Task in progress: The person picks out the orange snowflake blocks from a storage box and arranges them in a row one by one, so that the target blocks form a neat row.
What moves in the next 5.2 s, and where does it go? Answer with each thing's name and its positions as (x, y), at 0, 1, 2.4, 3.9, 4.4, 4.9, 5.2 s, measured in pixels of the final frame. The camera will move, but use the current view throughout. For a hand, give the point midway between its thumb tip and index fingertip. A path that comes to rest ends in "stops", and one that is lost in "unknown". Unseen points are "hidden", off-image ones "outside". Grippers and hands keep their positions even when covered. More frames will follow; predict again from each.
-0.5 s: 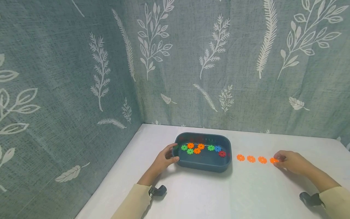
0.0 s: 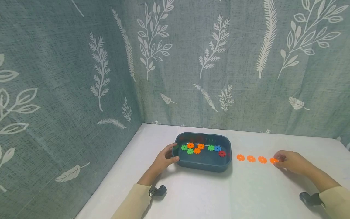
orange snowflake block: (201, 146) (201, 146) (201, 146) (201, 147) (206, 152) stops
right hand: (268, 162) (268, 161) (223, 146) (198, 149) (202, 153) stops

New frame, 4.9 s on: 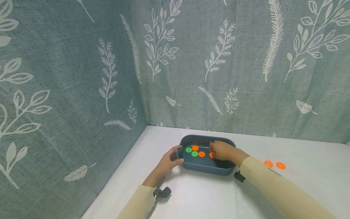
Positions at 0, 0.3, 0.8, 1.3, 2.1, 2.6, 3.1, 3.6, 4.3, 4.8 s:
orange snowflake block: (212, 155) (212, 156) (220, 155) (229, 154) (242, 147) (253, 152) (270, 157) (283, 161) (293, 166) hidden
right hand: (207, 155) (206, 156) (214, 156) (222, 154) (236, 146) (247, 152) (264, 156) (278, 159) (288, 164) unknown

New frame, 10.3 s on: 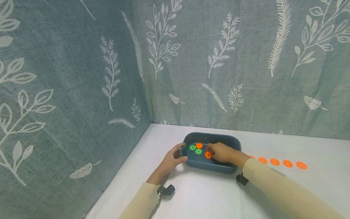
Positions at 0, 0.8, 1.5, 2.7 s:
orange snowflake block: (208, 155) (224, 151) (239, 149) (283, 153)
right hand: (204, 154) (219, 148) (235, 147) (277, 152)

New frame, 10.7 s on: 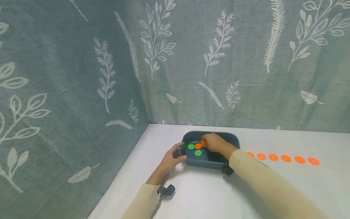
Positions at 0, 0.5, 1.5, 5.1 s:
orange snowflake block: (203, 143) (216, 146) (254, 143) hidden
right hand: (199, 143) (210, 145) (247, 144) (295, 152)

